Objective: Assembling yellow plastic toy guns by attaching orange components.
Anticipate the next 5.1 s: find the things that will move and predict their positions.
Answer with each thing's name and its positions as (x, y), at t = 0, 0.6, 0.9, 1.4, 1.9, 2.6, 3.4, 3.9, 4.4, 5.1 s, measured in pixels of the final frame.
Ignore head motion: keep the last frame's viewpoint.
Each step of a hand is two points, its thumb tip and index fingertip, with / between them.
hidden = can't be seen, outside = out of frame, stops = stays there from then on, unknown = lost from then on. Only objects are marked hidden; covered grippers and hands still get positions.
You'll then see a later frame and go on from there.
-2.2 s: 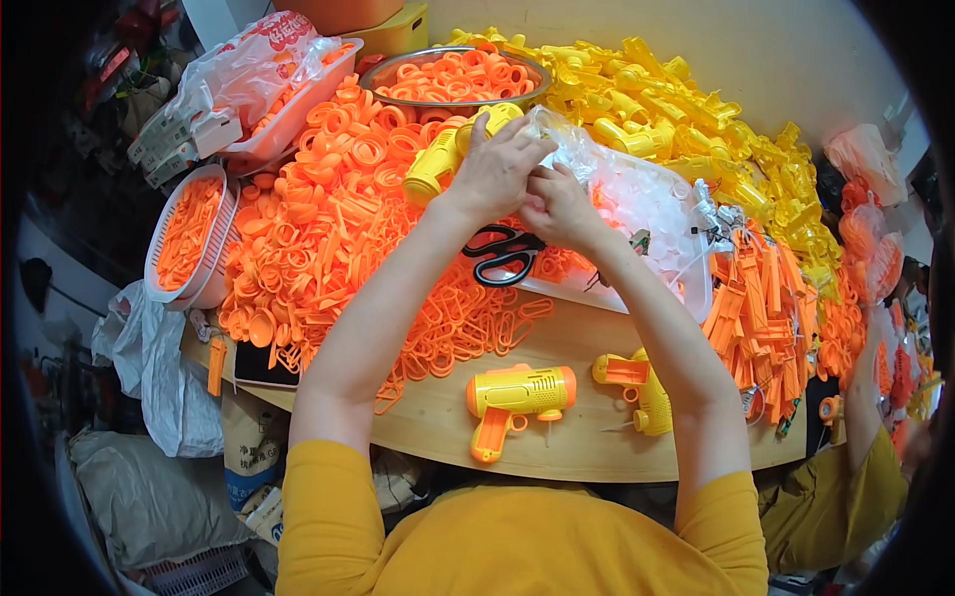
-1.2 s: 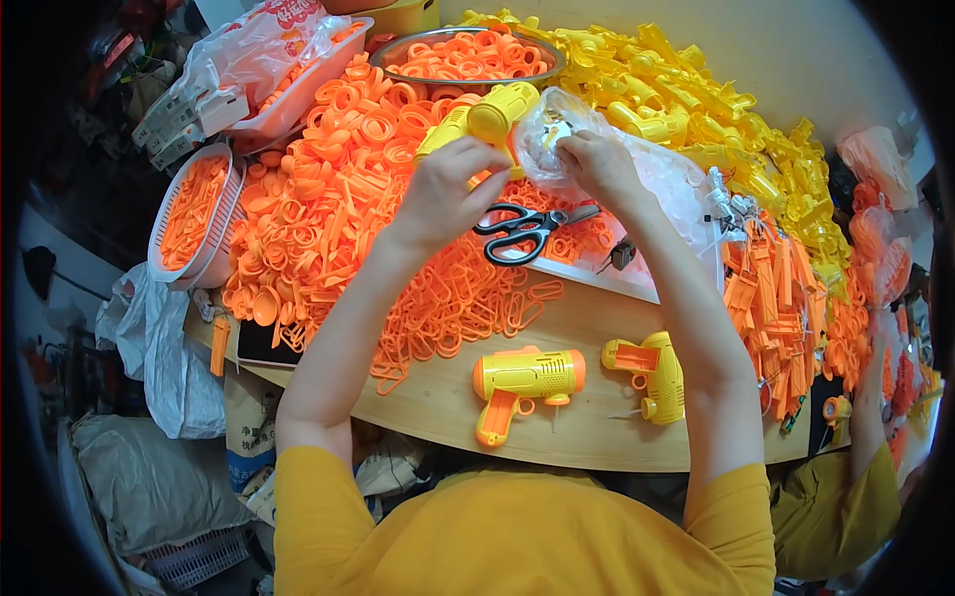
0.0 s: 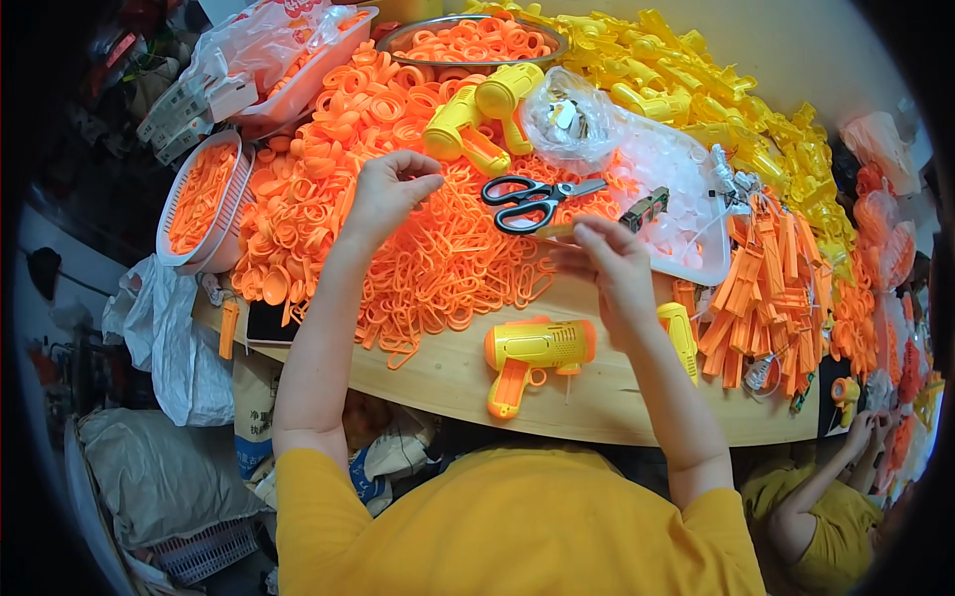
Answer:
yellow toy gun with orange caps: (536, 349) (536, 349) (536, 349) (536, 349) (536, 349) (536, 349) (534, 350) (528, 344) (523, 346) (567, 356)
small oval label plate: (557, 231) (566, 321) (566, 324) (563, 331) (559, 346) (556, 348) (533, 344) (527, 346) (528, 344) (539, 354)
orange oval frame: hidden hidden hidden (546, 340) (556, 346) (554, 347) (532, 344) (525, 345) (526, 344) (538, 354)
left hand: (440, 177)/(437, 169) (426, 172)/(424, 161) (448, 218)/(447, 200) (516, 333)/(525, 323) (528, 343)/(535, 331) (526, 346)/(529, 339) (517, 355)/(524, 337) (507, 352)/(505, 332) (511, 348)/(504, 323) (533, 363)/(534, 337)
right hand: (583, 229)/(577, 219) (588, 319)/(584, 304) (589, 324)/(585, 308) (584, 341)/(579, 324) (581, 350)/(575, 330) (583, 349)/(581, 328) (566, 342)/(568, 317) (547, 343)/(557, 331) (548, 341)/(556, 329) (618, 364)/(596, 303)

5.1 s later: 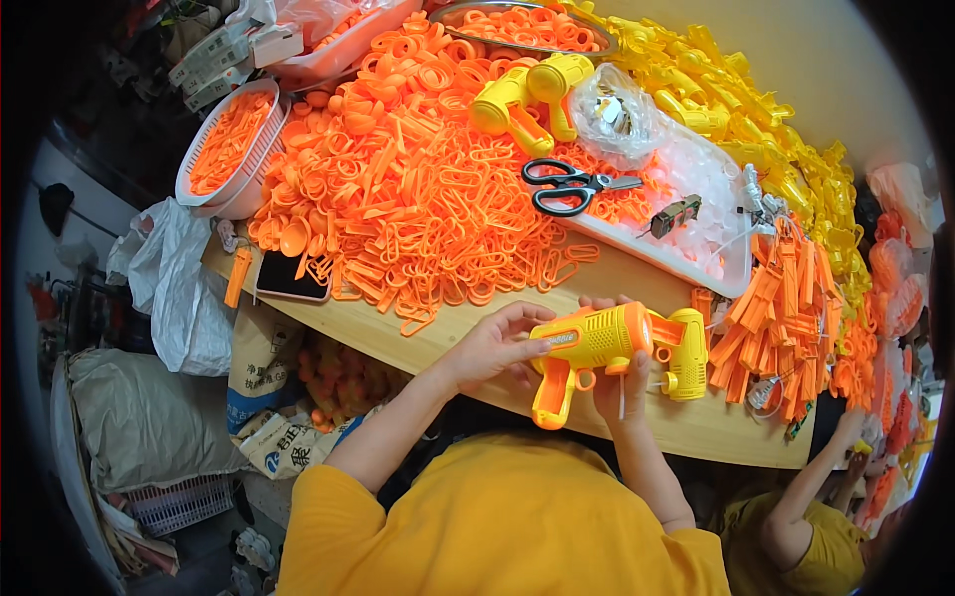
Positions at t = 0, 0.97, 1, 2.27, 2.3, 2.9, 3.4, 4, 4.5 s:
yellow toy gun with orange caps: (586, 346) (559, 337) stops
small oval label plate: hidden hidden hidden (627, 120) (627, 121) (642, 134) (610, 150) (561, 299) (562, 308)
orange oval frame: hidden hidden hidden hidden hidden hidden (503, 226) (559, 296) (564, 307)
left hand: (551, 348)/(554, 324) (452, 198)/(452, 182) (453, 199)/(452, 182) (439, 221)/(446, 205) (439, 221)/(446, 206) (451, 228)/(458, 212) (476, 233)/(480, 217) (532, 293)/(541, 278) (537, 303)/(546, 288)
right hand: (639, 359)/(622, 298) (614, 113)/(622, 100) (611, 112)/(620, 99) (631, 126)/(634, 123) (632, 126)/(636, 122) (639, 129)/(643, 128) (634, 160)/(631, 157) (590, 303)/(583, 290) (591, 313)/(581, 297)

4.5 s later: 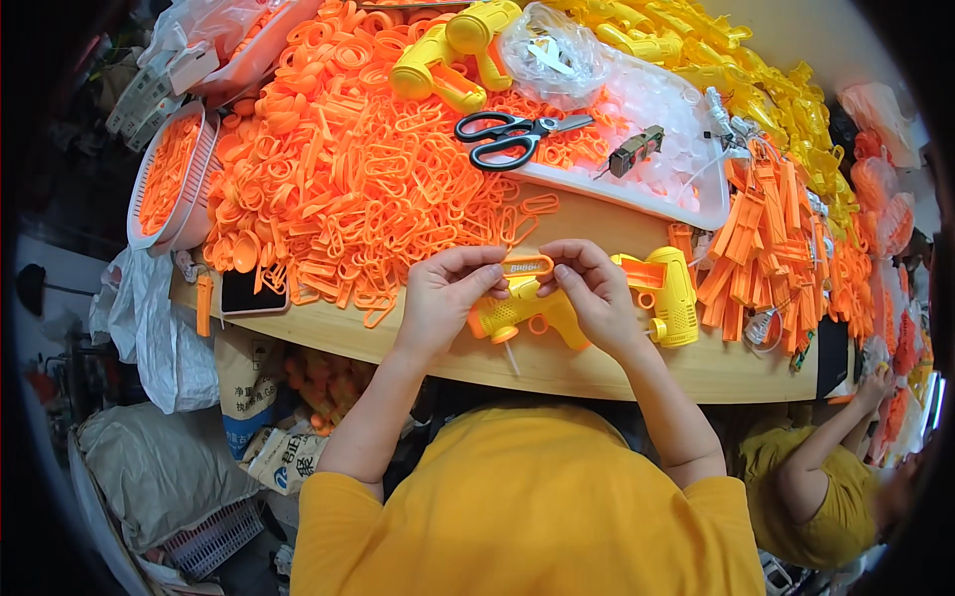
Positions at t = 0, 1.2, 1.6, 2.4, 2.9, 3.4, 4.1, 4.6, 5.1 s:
yellow toy gun with orange caps: (528, 304) (546, 301) (534, 300) (452, 343) hidden hidden hidden hidden hidden
yellow toy gun body: (667, 294) (667, 294) (667, 294) (667, 294) (664, 291) (564, 307) (589, 303) (623, 316) (653, 322)
small oval label plate: (524, 268) (547, 286) (535, 290) (445, 331) hidden hidden hidden hidden hidden
orange oval frame: (525, 267) (549, 286) (535, 290) (445, 331) hidden hidden hidden hidden hidden
orange muzzle ring: hidden hidden hidden hidden hidden hidden hidden (400, 138) (521, 304)
left hand: (495, 268)/(502, 249) (535, 305)/(542, 286) (516, 299)/(519, 274) (438, 369)/(444, 309) (353, 394)/(342, 361) (514, 318)/(507, 290) (383, 94)/(377, 84) (361, 117)/(379, 124) (525, 294)/(516, 259)
right hand: (556, 268)/(542, 252) (572, 281)/(563, 264) (554, 280)/(556, 268) (619, 293)/(633, 272) (655, 315)/(686, 290) (589, 351)/(593, 279) (588, 313)/(596, 262) (627, 311)/(623, 271) (662, 304)/(658, 276)

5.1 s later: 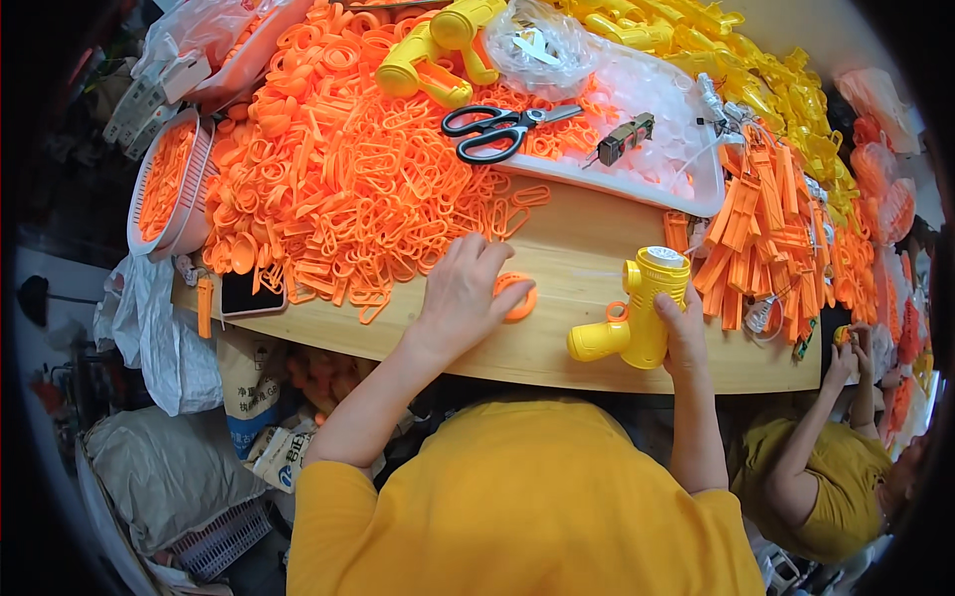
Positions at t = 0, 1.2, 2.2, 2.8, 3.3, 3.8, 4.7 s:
yellow toy gun body: (645, 311) (557, 360) (548, 366) (546, 373) (540, 390) (536, 376) (551, 305)
orange muzzle ring: (513, 297) (526, 320) (518, 333) (513, 355) hidden hidden hidden
left hand: (517, 286)/(507, 252) (541, 336)/(550, 306) (523, 342)/(530, 315) (519, 356)/(537, 334) (531, 366)/(562, 346) (526, 344)/(553, 320) (320, 98)/(314, 88)
right hand: (657, 293)/(652, 264) (536, 380)/(532, 333) (528, 391)/(525, 344) (526, 399)/(522, 353) (527, 416)/(514, 367) (517, 400)/(517, 350) (538, 342)/(563, 274)

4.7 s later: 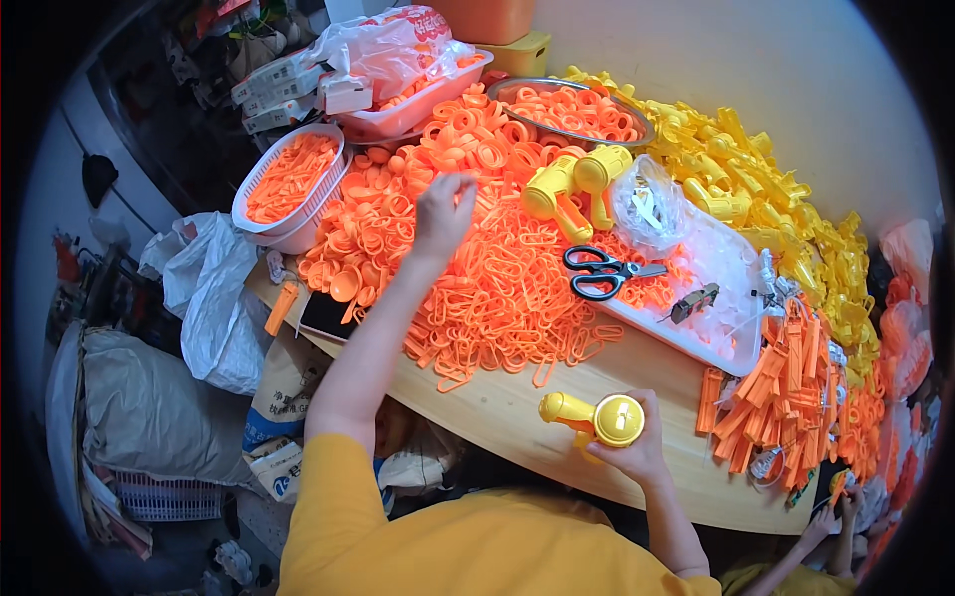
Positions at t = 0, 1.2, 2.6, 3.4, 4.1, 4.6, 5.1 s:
yellow toy gun body: (604, 422) (599, 422) (583, 407) (562, 438) (568, 416) (572, 416) (603, 416)
orange dome cap: hidden hidden (579, 322) (577, 374) (575, 414) (578, 413) (626, 387)
left hand: (473, 190)/(470, 178) (430, 134)/(420, 132) (564, 309)/(569, 302) (615, 407)/(599, 407) (555, 279)/(553, 272) (404, 160)/(397, 159) (491, 205)/(495, 189)
right hand: (584, 448)/(619, 400) (575, 443)/(610, 401) (559, 425)/(598, 383) (538, 447)/(565, 420) (551, 429)/(583, 395) (550, 428)/(586, 396) (592, 404)/(619, 379)

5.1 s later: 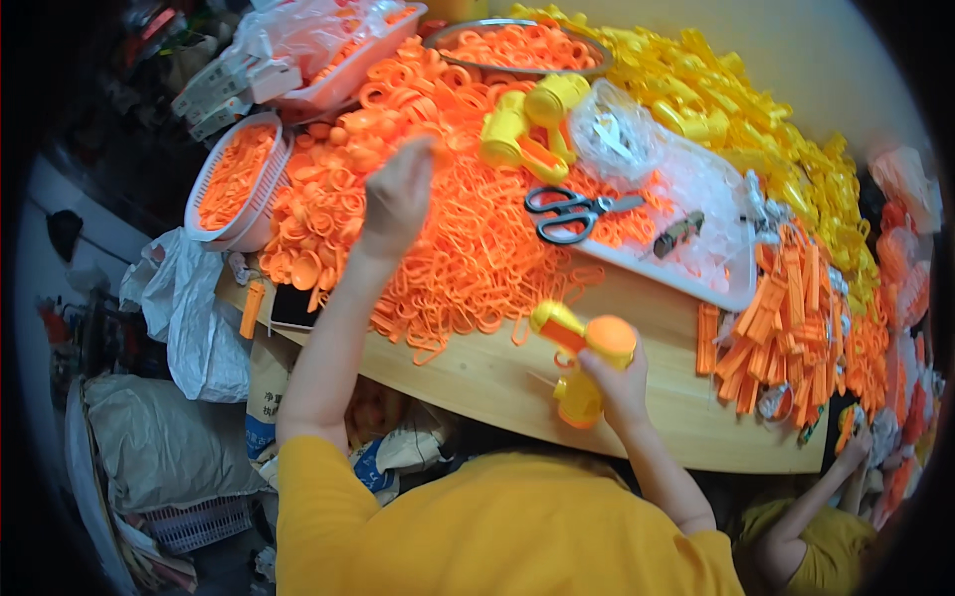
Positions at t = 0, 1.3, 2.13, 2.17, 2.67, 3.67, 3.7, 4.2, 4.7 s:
yellow toy gun body: (589, 368) (577, 415) (580, 382) (579, 381) (584, 385) (558, 414) (558, 413) (563, 414) (583, 382)
orange muzzle ring: (576, 420) (573, 466) (560, 437) (559, 435) (604, 440) (589, 447) (589, 446) (584, 449) (598, 439)
orange dome cap: (610, 334) (591, 368) (607, 335) (608, 334) (578, 332) hidden hidden hidden (574, 329)
small orange handle cap: (433, 150) (529, 375) (540, 312) (544, 309) (513, 363) (486, 395) (486, 396) (501, 375) (518, 351)
orange sight strip: hidden hidden hidden hidden (563, 311) (559, 363) (557, 362) (576, 386) (606, 359)
left hand: (427, 159)/(428, 140) (542, 319)/(548, 362) (391, 183)/(382, 182) (395, 184)/(387, 182) (552, 310)/(553, 303) (576, 387)/(577, 379) (575, 386)/(577, 379) (568, 355)/(583, 341) (382, 219)/(375, 211)
right hand: (575, 357)/(602, 325) (581, 395)/(568, 369) (620, 350)/(582, 338) (622, 357)/(583, 338) (616, 355)/(569, 361) (585, 359)/(539, 374) (582, 363)/(538, 375) (572, 383)/(561, 357) (617, 366)/(589, 342)

